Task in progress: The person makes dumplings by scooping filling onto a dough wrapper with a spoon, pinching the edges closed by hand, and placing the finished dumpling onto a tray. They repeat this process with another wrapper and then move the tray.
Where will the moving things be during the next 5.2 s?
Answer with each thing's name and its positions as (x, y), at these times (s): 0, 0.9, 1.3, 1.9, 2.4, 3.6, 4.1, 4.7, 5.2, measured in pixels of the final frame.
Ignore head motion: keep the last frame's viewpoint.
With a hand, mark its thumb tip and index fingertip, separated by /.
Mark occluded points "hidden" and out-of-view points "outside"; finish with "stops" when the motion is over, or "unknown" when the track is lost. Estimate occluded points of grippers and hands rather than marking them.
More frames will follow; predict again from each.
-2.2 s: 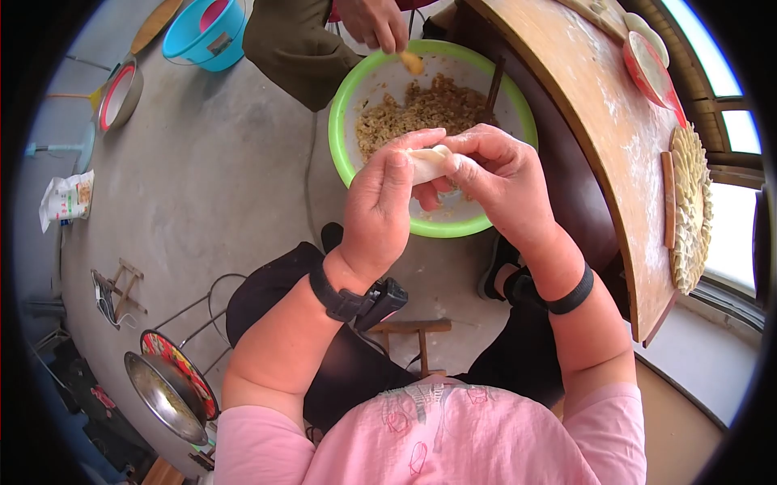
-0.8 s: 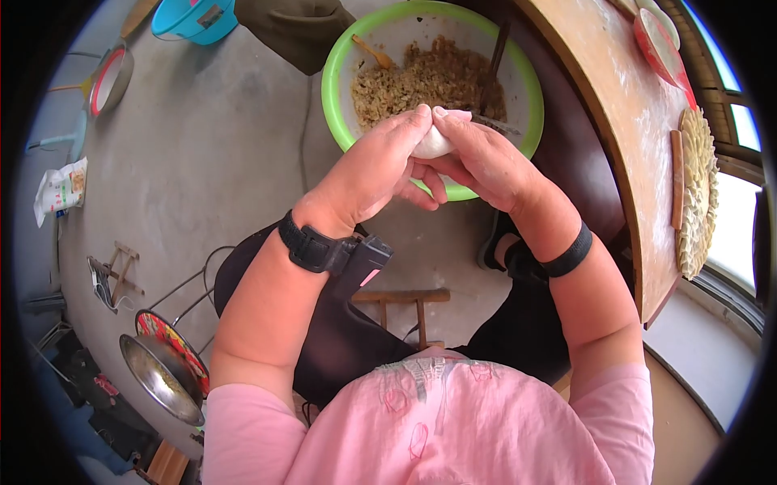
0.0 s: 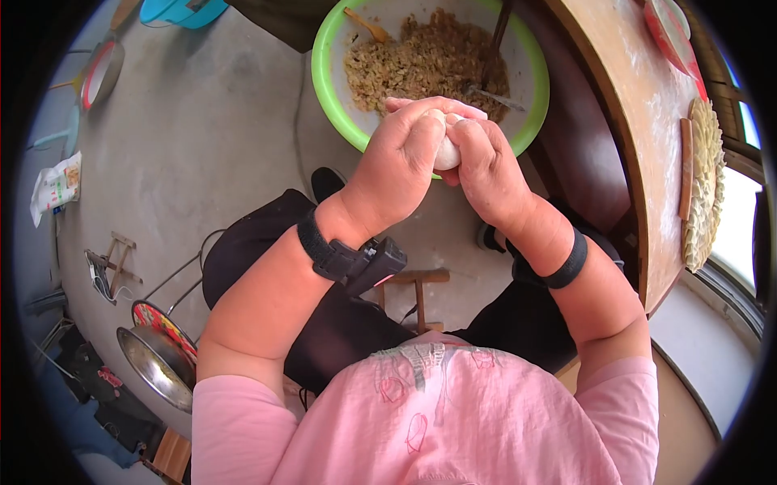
white dumpling: (446, 145) (429, 99) (427, 99) (438, 117) (434, 111) (645, 82) (663, 87) (737, 232) (719, 219)
left hand: (438, 116)/(474, 124) (327, 52)/(442, 70) (336, 52)/(450, 77) (356, 52)/(457, 81) (340, 42)/(451, 70) (387, 40)/(464, 75) (448, 49)/(499, 95) (565, 85)/(573, 128) (571, 97)/(571, 135)
right hand: (447, 118)/(415, 143) (501, 64)/(441, 83) (481, 73)/(445, 78) (443, 100)/(437, 106) (445, 120)/(436, 83) (653, 92)/(650, 84) (654, 86)/(652, 91) (733, 226)/(732, 227) (717, 219)/(716, 214)

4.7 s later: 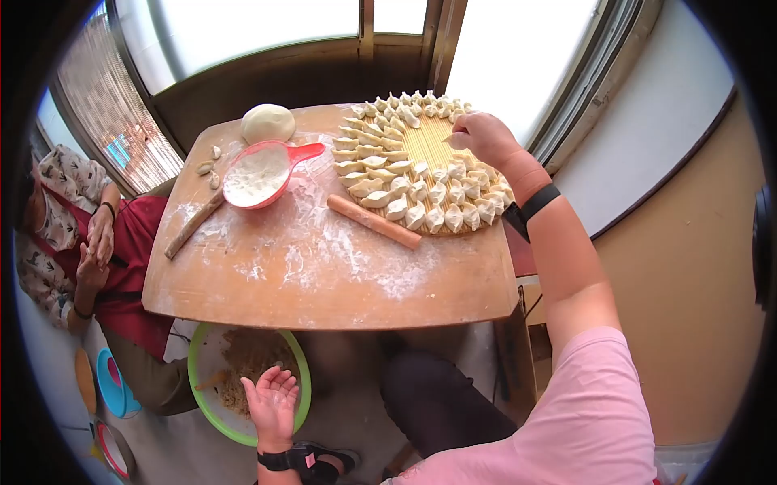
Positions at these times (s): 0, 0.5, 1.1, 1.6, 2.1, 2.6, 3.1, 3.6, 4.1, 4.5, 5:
left hand: (241, 375)/(275, 370) (262, 353)/(294, 353) (255, 359)/(288, 356) (218, 396)/(247, 384) (183, 452)/(194, 442) (199, 429)/(204, 421) (233, 435)/(229, 433) (233, 425)/(223, 415) (242, 417)/(231, 406) (245, 411)/(233, 402) (238, 418)/(226, 409)
right hand: (452, 140)/(458, 137) (466, 142)/(463, 140) (477, 135)/(474, 133) (506, 264)/(505, 254) (492, 262)/(493, 252) (491, 252)/(495, 241) (489, 252)/(497, 248) (499, 254)/(499, 247) stops

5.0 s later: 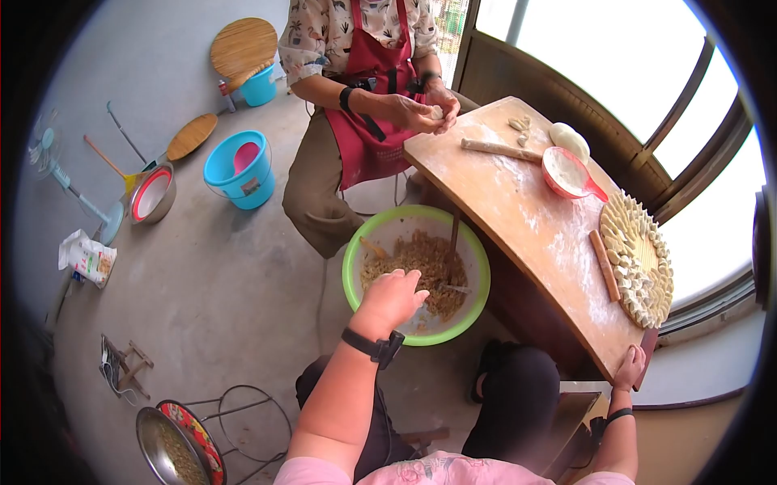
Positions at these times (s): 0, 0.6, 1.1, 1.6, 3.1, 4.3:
left hand: (423, 294)/(414, 278) (421, 293)/(409, 283) (420, 294)/(411, 278) (420, 293)/(411, 277) (453, 305)/(449, 287) (445, 302)/(439, 288)
right hand: (633, 350)/(632, 347) (632, 349)/(632, 347) (633, 350)/(632, 347) (633, 350)/(631, 347) (627, 352)/(630, 348) (664, 261)/(664, 261)

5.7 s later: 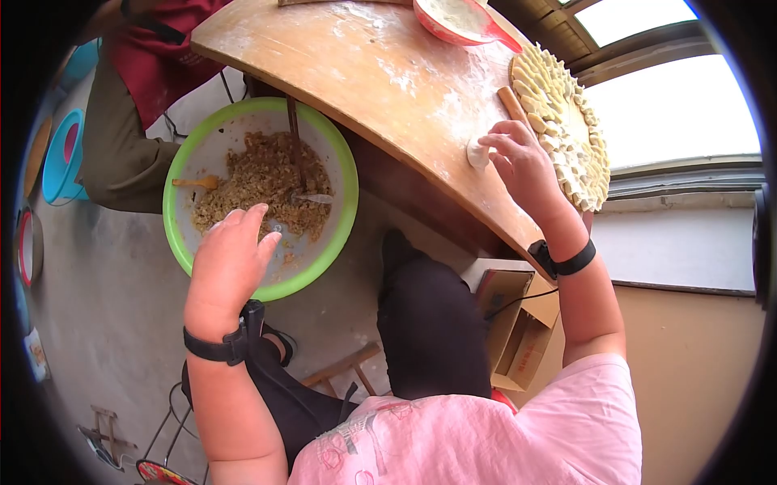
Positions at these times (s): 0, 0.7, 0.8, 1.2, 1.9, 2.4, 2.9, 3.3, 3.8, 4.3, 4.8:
white dumpling: (477, 152) (475, 156) (483, 149) (508, 150) (591, 146) stops
left hand: (270, 237)/(260, 209) (280, 228)/(271, 201) (282, 229)/(274, 201) (289, 227)/(282, 201) (283, 233)/(271, 212) (287, 230)/(277, 207) (287, 235)/(274, 211) (291, 245)/(277, 217) (288, 260)/(273, 229) (282, 264)/(267, 236) (281, 226)/(269, 202)
right hand: (494, 154)/(485, 143) (488, 159)/(486, 152) (491, 151)/(488, 148) (513, 149)/(512, 146) (595, 146)/(595, 145) (594, 148)/(592, 146) (615, 162)/(614, 159) (579, 256)/(581, 245) (570, 250)/(571, 244) (571, 252)/(575, 244) (586, 96)/(581, 79)

